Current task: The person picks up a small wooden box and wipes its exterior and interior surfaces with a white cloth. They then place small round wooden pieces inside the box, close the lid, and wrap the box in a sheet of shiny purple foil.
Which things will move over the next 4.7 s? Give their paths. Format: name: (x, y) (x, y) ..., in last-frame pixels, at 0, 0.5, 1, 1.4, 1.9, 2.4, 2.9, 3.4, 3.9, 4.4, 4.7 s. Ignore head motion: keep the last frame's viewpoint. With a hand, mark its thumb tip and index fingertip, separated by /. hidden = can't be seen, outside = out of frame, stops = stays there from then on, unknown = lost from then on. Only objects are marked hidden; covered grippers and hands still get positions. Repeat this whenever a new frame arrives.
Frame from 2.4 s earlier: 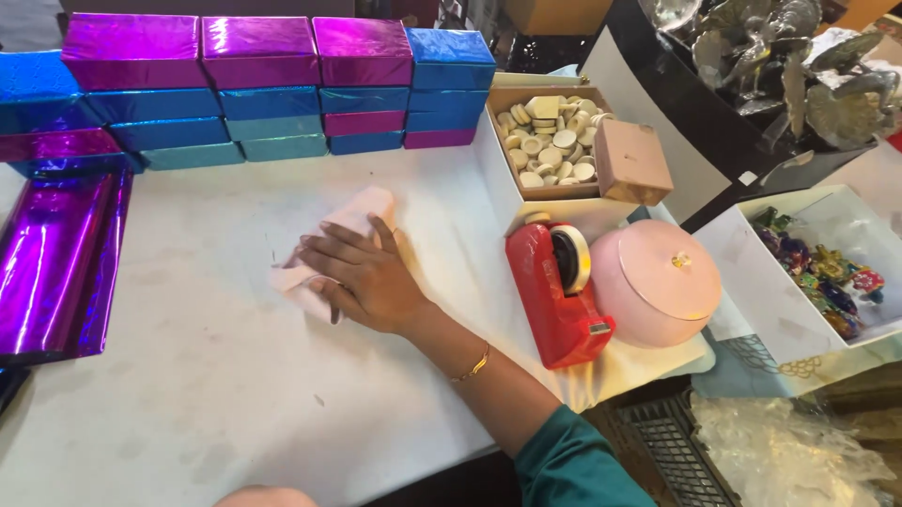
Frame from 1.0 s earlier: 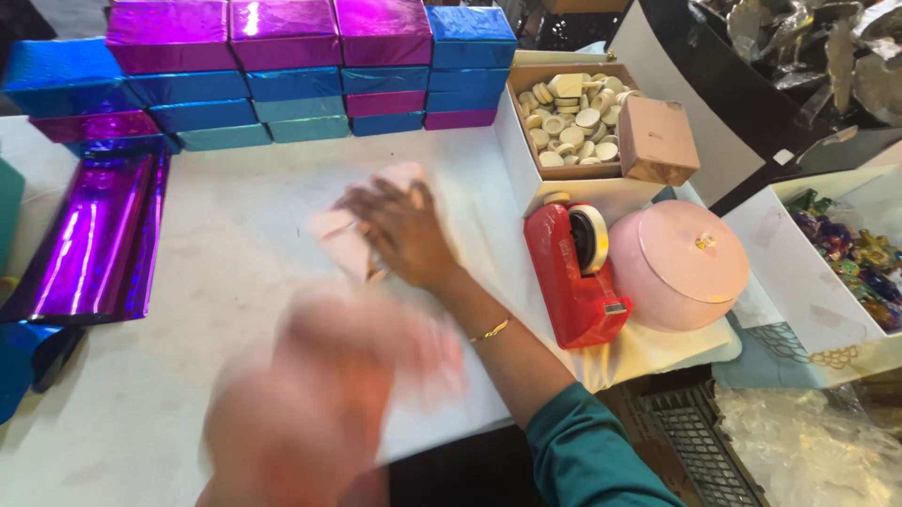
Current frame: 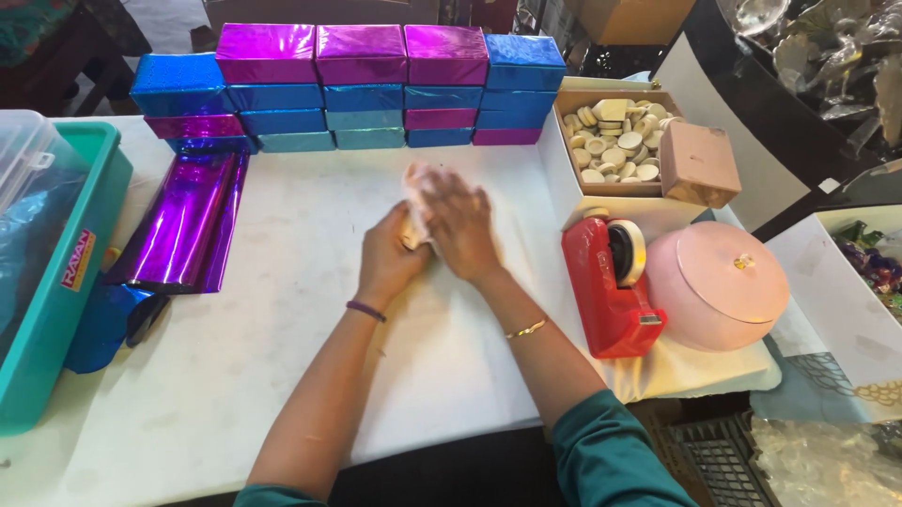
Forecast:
small hinged wooden box: (427, 221) (457, 230) (455, 226) (453, 236) (442, 225) (443, 230) (444, 236) (446, 233) stops
pinkish-white cloth: (427, 200) (467, 194) (471, 191) (462, 205) (462, 213) (457, 206) (466, 198) (477, 198) (460, 201) (462, 213) (489, 204)
left hand: (426, 242)/(416, 204) (462, 256)/(448, 207) (458, 252)/(448, 207) (456, 257)/(446, 217) (455, 249)/(439, 207) (449, 255)/(433, 224) (447, 260)/(433, 229) (448, 260)/(435, 228) (447, 258)/(434, 232) (443, 260)/(430, 234) (449, 262)/(434, 225)
right hand: (426, 213)/(420, 183) (478, 195)/(458, 185) (479, 187)/(464, 180) (456, 204)/(448, 198) (474, 193)/(455, 190) (445, 214)/(450, 204) (453, 210)/(462, 182) (472, 200)/(480, 176) (455, 210)/(468, 175) (440, 218)/(444, 192) (493, 185)/(483, 197)

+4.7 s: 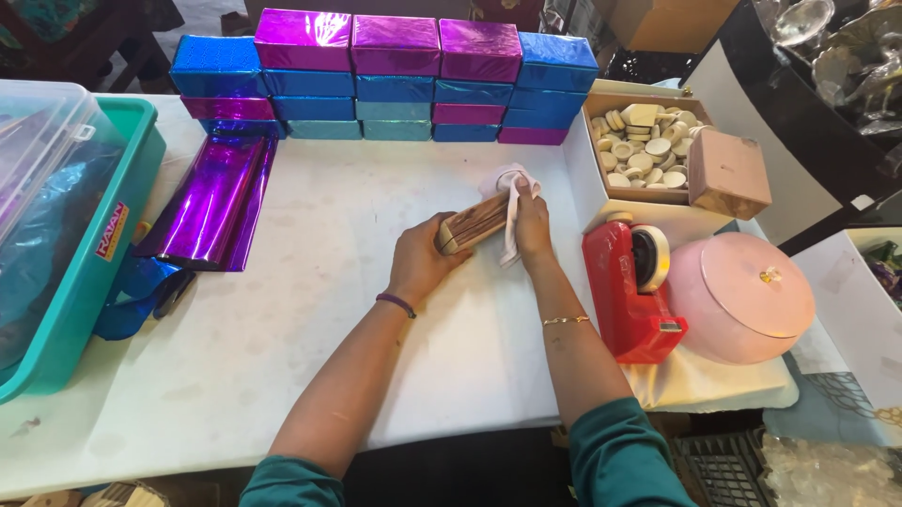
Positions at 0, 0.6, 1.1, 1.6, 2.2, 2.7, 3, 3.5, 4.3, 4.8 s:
small hinged wooden box: (475, 223) (473, 230) (471, 224) (478, 227) (481, 232) (458, 228) (387, 198) (467, 240) (428, 212) (445, 217)
pinkish-white cloth: (514, 200) (499, 211) (495, 190) (504, 193) (508, 194) (482, 193) (412, 217) (494, 190) (452, 209) (472, 216)
left hand: (472, 254)/(460, 217) (469, 251)/(460, 222) (479, 250)/(467, 215) (483, 253)/(472, 216) (486, 256)/(477, 211) (462, 229)/(459, 190) (360, 193)/(402, 168) (457, 216)/(475, 199) (433, 200)/(407, 170) (450, 211)/(426, 176)
right hand: (521, 181)/(508, 193) (456, 226)/(462, 211) (493, 187)/(490, 172) (499, 185)/(496, 177) (516, 179)/(501, 180) (499, 193)/(491, 170) (423, 245)/(412, 204) (494, 192)/(474, 183) (447, 214)/(442, 191) (472, 201)/(454, 197)

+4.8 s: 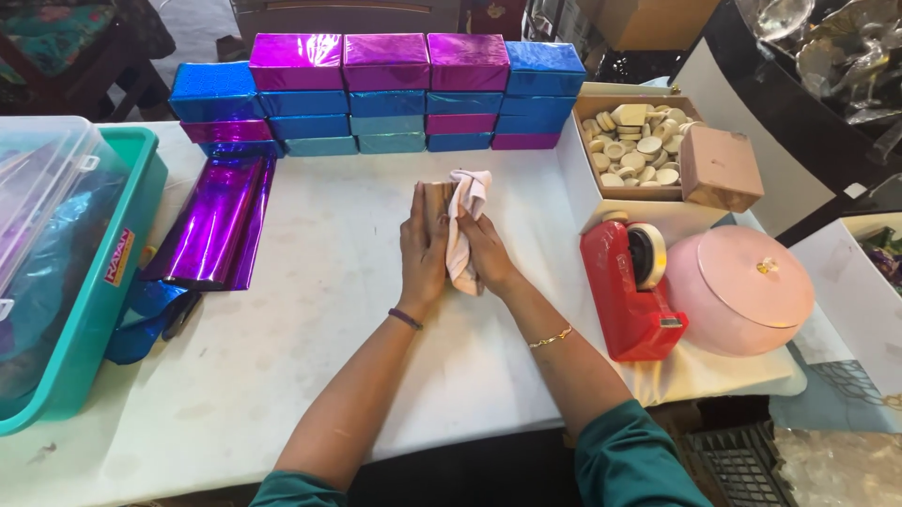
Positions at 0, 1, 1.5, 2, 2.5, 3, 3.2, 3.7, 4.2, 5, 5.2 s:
small hinged wooden box: (440, 225) (450, 226) (476, 251) (458, 239) (452, 233) (456, 237) (440, 220) (455, 238) (445, 236) (447, 246) (449, 243)
pinkish-white cloth: (467, 223) (502, 220) (553, 195) (551, 194) (490, 187) (473, 215) (451, 221) (466, 219) (439, 229) (443, 238) (460, 217)
left hand: (444, 219)/(419, 186) (426, 214)/(421, 184) (452, 231)/(451, 198) (435, 223)/(430, 224) (432, 214)/(428, 201) (435, 213)/(434, 207) (421, 212)/(425, 200) (426, 210)/(435, 211) (404, 210)/(424, 225) (412, 215)/(429, 221) (411, 213)/(426, 222)
right hand: (466, 208)/(448, 205) (491, 205)/(486, 190) (490, 214)/(513, 196) (532, 179)/(531, 177) (470, 209)/(488, 183) (471, 227)/(473, 201) (431, 249)/(432, 216) (459, 232)/(464, 208) (436, 258)/(430, 239) (445, 256)/(430, 235) (455, 235)/(453, 212)

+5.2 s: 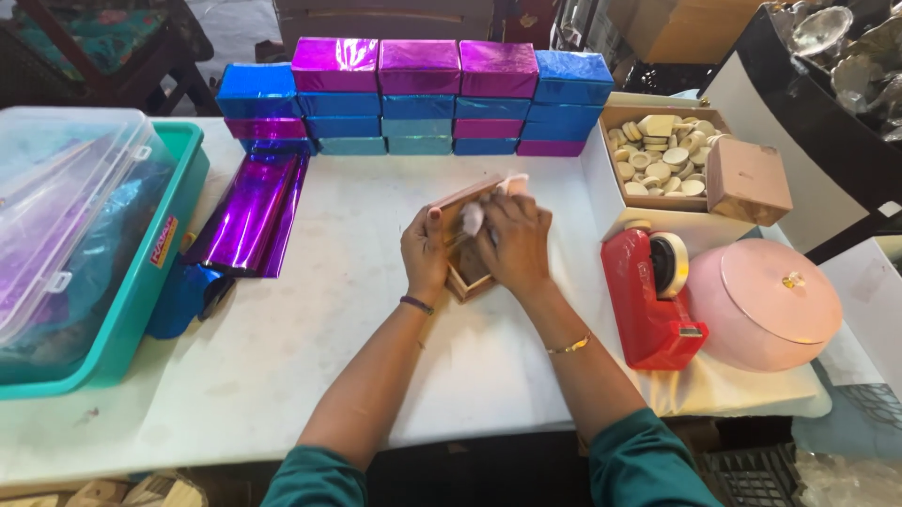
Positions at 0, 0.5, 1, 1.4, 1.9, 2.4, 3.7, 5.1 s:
small hinged wooden box: (469, 239) (458, 240) (466, 241) (472, 247) (479, 252) (427, 223) (438, 235) (445, 237)
pinkish-white cloth: (482, 214) (460, 220) (479, 219) (470, 223) (469, 229) (449, 228) (443, 251) (463, 250)
left hand: (434, 208)/(448, 219) (426, 204)/(441, 221) (443, 209)/(444, 227) (444, 211)/(451, 225) (444, 213)/(458, 225) (396, 196)/(406, 207) (424, 203)/(418, 213) (430, 207)/(424, 213)
right hand: (476, 232)/(475, 209) (473, 233)/(459, 203) (471, 233)/(480, 234) (467, 235)/(472, 232) (462, 231)/(471, 231) (452, 244)/(455, 237) (438, 257)/(440, 249) (476, 250)/(475, 230)

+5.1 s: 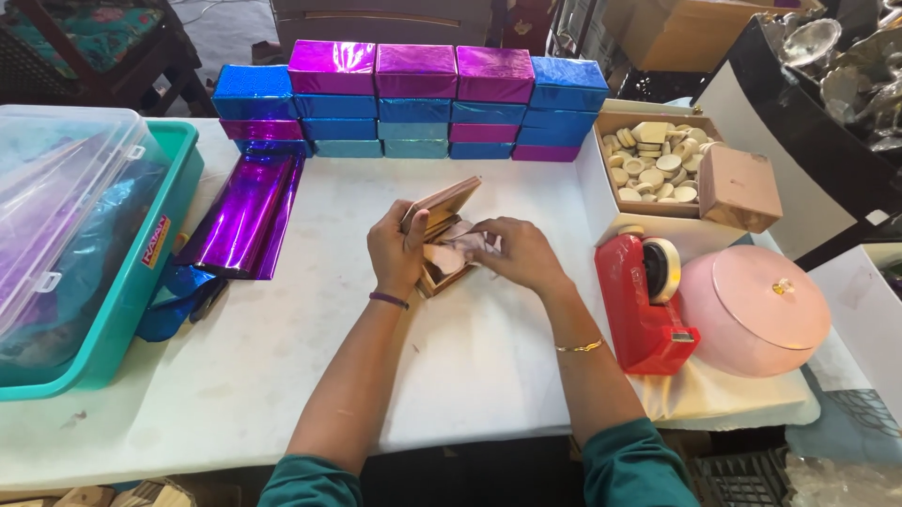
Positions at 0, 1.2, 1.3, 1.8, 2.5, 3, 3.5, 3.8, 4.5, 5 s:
small hinged wooden box: (441, 237) (440, 235) (441, 234) (460, 242) (445, 233) (450, 236) (450, 231) (450, 230) (446, 231) (464, 234)
pinkish-white cloth: (459, 251) (441, 260) (448, 251) (451, 276) (447, 270) (444, 266) (442, 265) (442, 264) (440, 262) (451, 268)
left hand: (427, 207)/(420, 214) (427, 213)/(419, 209) (429, 213)/(420, 209) (472, 246)/(448, 222) (437, 220)/(424, 213) (451, 234)/(435, 215) (454, 229)/(432, 212) (457, 230)/(434, 213) (441, 222)/(425, 211) (469, 244)/(444, 217)
right hand: (472, 250)/(471, 230) (459, 268)/(441, 262) (471, 256)/(451, 249) (451, 266)/(458, 256) (434, 279)/(425, 267) (459, 265)/(446, 256) (457, 255)/(456, 232) (455, 253)/(457, 233) (432, 277)/(426, 250) (429, 289)/(432, 233)

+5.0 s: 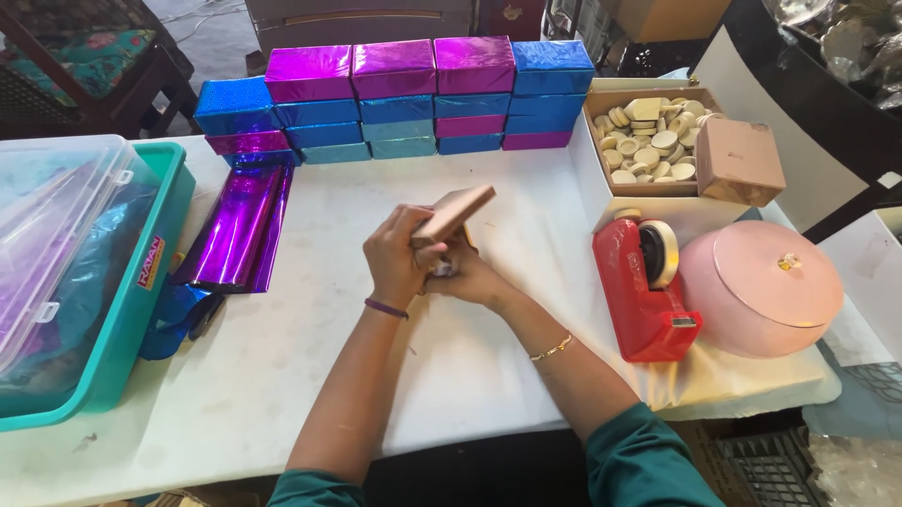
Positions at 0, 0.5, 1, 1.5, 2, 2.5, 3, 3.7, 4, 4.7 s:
left hand: (453, 243)/(429, 216) (450, 239)/(425, 216) (443, 234)/(419, 214) (444, 234)/(420, 214) (433, 233)/(416, 213) (417, 226)/(415, 222) (431, 230)/(426, 225) (431, 226)/(428, 223) (431, 225)/(424, 222) (432, 209)/(440, 208)
right hand: (421, 289)/(422, 232) (443, 260)/(440, 246) (442, 250)/(446, 223) (440, 256)/(447, 228) (432, 258)/(428, 249) (427, 271)/(422, 258) (458, 235)/(455, 222) (440, 257)/(433, 246) (459, 236)/(455, 229) (428, 260)/(428, 247)

